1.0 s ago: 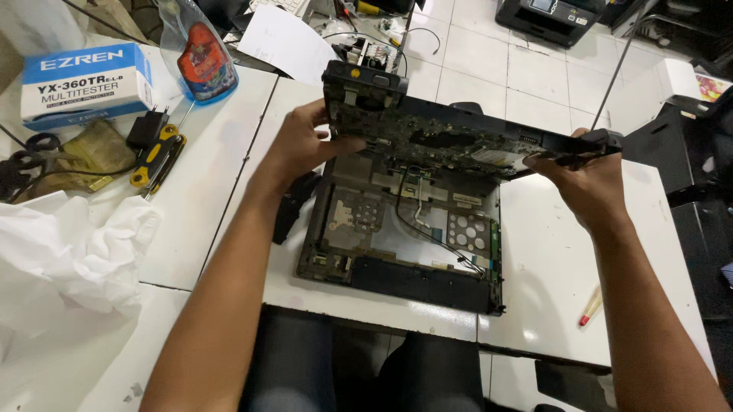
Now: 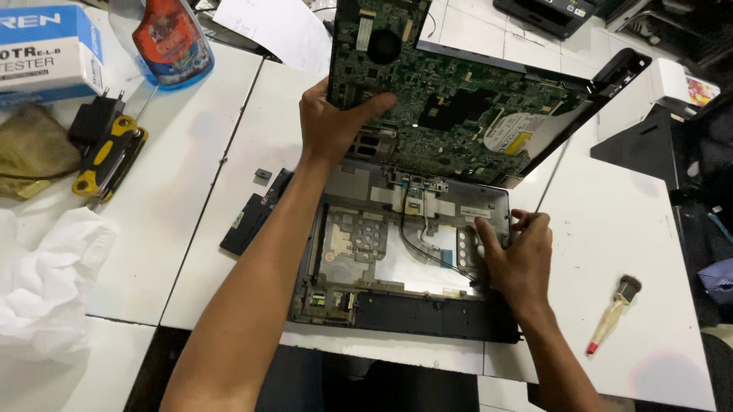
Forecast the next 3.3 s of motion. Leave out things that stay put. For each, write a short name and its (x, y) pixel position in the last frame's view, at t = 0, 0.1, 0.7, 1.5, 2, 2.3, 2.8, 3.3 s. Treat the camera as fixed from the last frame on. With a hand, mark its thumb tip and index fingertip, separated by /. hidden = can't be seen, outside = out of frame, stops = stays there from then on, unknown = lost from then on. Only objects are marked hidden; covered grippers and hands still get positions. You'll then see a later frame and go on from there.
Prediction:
laptop base with green motherboard: (452, 105) (452, 106) (428, 66) (412, 159) (403, 204) (402, 205) (385, 210) (401, 257)
laptop chassis with metal frame and cables: (407, 254) (408, 256) (433, 264) (536, 280) (542, 277) (550, 283) (558, 275) (563, 255)
long thin screwdriver: (538, 206) (538, 205) (540, 203) (624, 226) (617, 219) (574, 193) (537, 198) (538, 184)
wooden paintbrush with red tip: (614, 312) (614, 312) (614, 312) (637, 365) (656, 347) (669, 335) stops
left hand: (391, 95)/(356, 77) (375, 102)/(342, 80) (369, 57)/(315, 68) (329, 160)/(289, 200) (327, 198)/(294, 231) (322, 206)/(278, 257) (292, 221)/(270, 221) (313, 251)/(305, 255)
right hand: (481, 222)/(519, 227) (480, 224)/(519, 226) (492, 231)/(532, 238) (586, 252)/(624, 266) (591, 243)/(624, 254) (558, 224)/(561, 244) (537, 220)/(547, 233) (542, 206)/(554, 222)

